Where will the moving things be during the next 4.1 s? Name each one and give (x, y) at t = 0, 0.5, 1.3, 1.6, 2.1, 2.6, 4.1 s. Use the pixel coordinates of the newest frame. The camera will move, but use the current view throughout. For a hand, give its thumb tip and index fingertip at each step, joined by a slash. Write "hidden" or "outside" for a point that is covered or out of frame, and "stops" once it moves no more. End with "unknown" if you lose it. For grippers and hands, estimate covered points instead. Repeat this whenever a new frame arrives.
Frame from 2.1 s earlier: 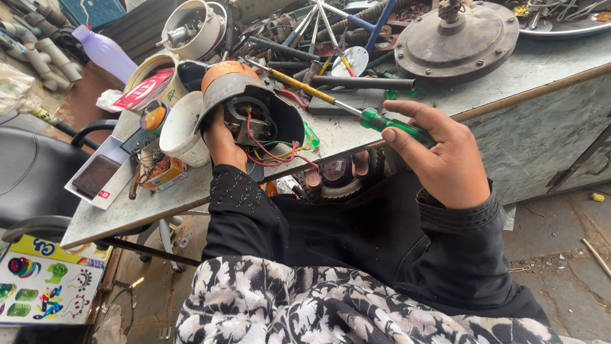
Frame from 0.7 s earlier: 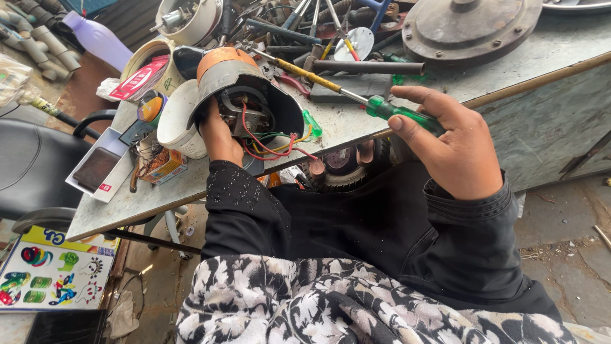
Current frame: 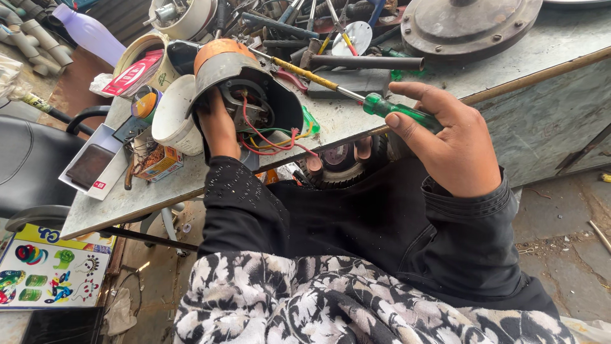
grey and orange mixer motor housing: (243, 95) (241, 96) (240, 97) (236, 98) (241, 98) (235, 98) (242, 107)
long screwdriver with green handle and yellow shaft: (350, 94) (350, 94) (343, 100) (345, 97) (345, 98) (385, 66) (407, 50)
left hand: (213, 87)/(209, 83) (215, 95)/(207, 101) (220, 132)/(206, 104) (213, 133)/(204, 117) (217, 136)/(212, 120) (212, 158)/(193, 151) (265, 161)/(264, 154)
right hand: (389, 118)/(397, 84) (388, 118)/(395, 85) (380, 120)/(387, 89) (384, 118)/(391, 87) (381, 118)/(389, 88) (409, 119)/(417, 71) (421, 114)/(435, 63)

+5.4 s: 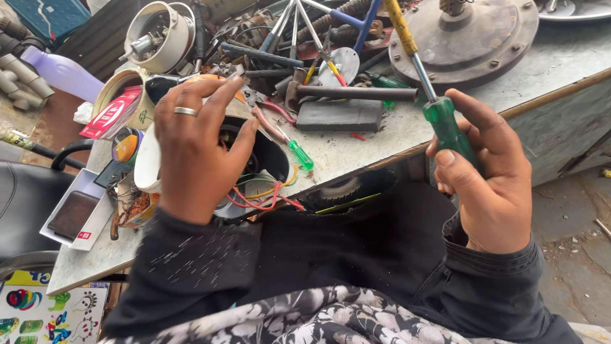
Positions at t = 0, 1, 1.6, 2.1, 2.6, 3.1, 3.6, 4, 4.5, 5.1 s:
grey and orange mixer motor housing: (239, 139) (216, 165) (216, 165) (216, 165) (216, 165) (218, 149) (226, 137) (236, 139) (243, 140) (242, 140)
long screwdriver with green handle and yellow shaft: (425, 78) (432, 84) (435, 98) (408, 106) (411, 101) (367, 132) (383, 210) (349, 202) (325, 186) (320, 187)
left hand: (255, 122)/(240, 81) outside outside outside outside/(232, 331) (209, 148)/(204, 108) (222, 115)/(241, 108) (223, 100)/(235, 92) (239, 107)/(250, 99) (239, 107)/(250, 100)
right hand: (443, 155)/(456, 97) (451, 159)/(466, 106) (450, 167)/(463, 120) (427, 167)/(439, 119) (427, 161)/(438, 121) (380, 209)/(373, 133) (436, 270)/(409, 227) (386, 246)/(367, 209) (353, 231)/(339, 191) (345, 230)/(333, 194)

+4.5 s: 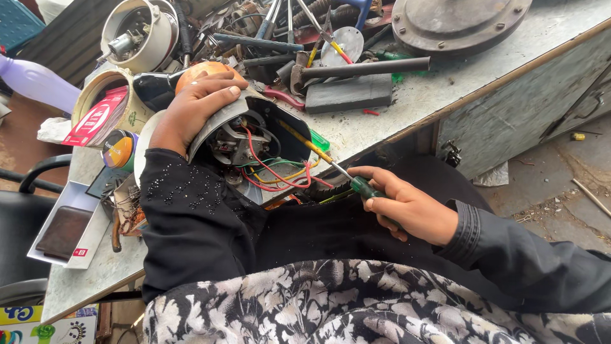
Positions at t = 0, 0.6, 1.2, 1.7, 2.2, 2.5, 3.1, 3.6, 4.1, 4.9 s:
long screwdriver with green handle and yellow shaft: (334, 164) (329, 166) (321, 162) (321, 162) (323, 157) (332, 155) (328, 151) (336, 162) (331, 163) (396, 172)
left hand: (235, 92)/(243, 85) (235, 92)/(244, 86) (232, 93)/(241, 85) (232, 99)/(241, 89) (231, 98)/(242, 89) (228, 97)/(239, 88) (221, 89)/(222, 76) (222, 87)/(221, 74) (220, 88)/(222, 78) (225, 97)/(232, 88)
right hand: (369, 205)/(348, 168) (362, 205)/(342, 172) (347, 204)/(330, 169) (349, 207)/(335, 167) (363, 206)/(337, 168) (360, 186)/(345, 161) (362, 174)/(343, 161) (373, 192)/(354, 177) (365, 192)/(346, 176) (473, 214)/(450, 178)

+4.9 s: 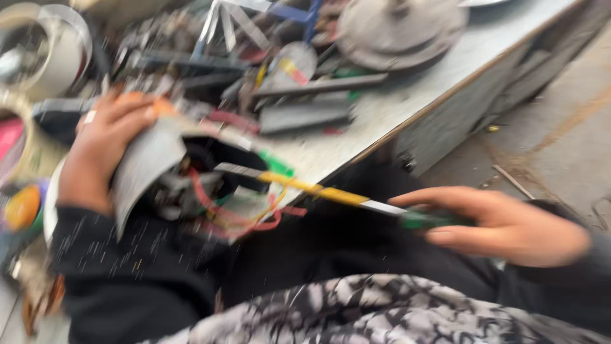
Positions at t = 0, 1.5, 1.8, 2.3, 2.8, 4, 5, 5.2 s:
long screwdriver with green handle and yellow shaft: (358, 201) (437, 167) (428, 191) (406, 170) (419, 175) (286, 192) (281, 196) (281, 191)
small green tester screwdriver: (275, 162) (275, 162) (275, 162) (268, 143) (272, 146) stops
left hand: (148, 130)/(157, 118) (140, 116)/(139, 100) stops
right hand: (439, 240)/(410, 202) (513, 208)/(484, 169) (506, 226)/(469, 190) (470, 212)/(447, 172) (484, 213)/(460, 171) (329, 227)/(304, 199) (317, 241)/(294, 202) (333, 240)/(298, 203)

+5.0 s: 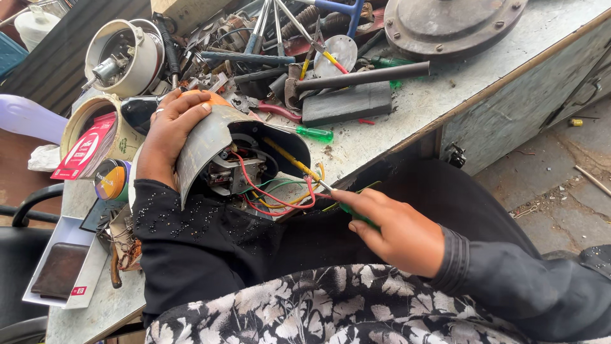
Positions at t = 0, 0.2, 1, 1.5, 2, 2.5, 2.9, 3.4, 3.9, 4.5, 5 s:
long screwdriver with green handle and yellow shaft: (320, 182) (321, 178) (317, 172) (324, 173) (325, 172) (329, 168) (329, 168) (334, 161) (328, 161) (329, 166) (333, 167)
right hand: (354, 227)/(332, 188) (371, 228)/(336, 189) (360, 219)/(339, 193) (351, 208)/(339, 178) (363, 211)/(340, 173) (371, 203)/(354, 170) (374, 183)/(372, 169) (403, 166)/(381, 164) (382, 195)/(369, 166) (378, 207)/(372, 173) (377, 201)/(377, 177)

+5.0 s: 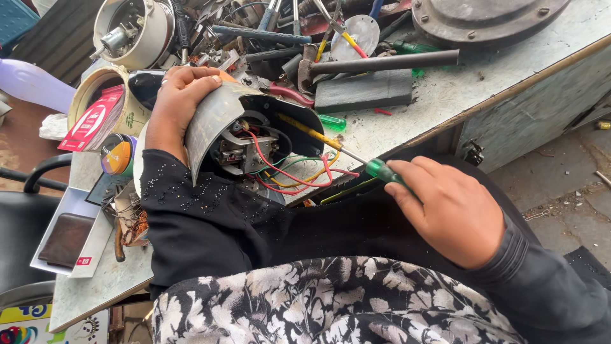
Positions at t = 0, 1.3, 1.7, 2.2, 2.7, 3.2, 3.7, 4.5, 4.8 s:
right hand: (388, 190)/(391, 165) (386, 193)/(389, 159) (386, 195)/(388, 164) (387, 194)/(388, 166) (387, 192)/(388, 165) (385, 194)/(385, 163) (383, 189)/(387, 155) (386, 196)/(382, 163) (390, 188)/(398, 150)

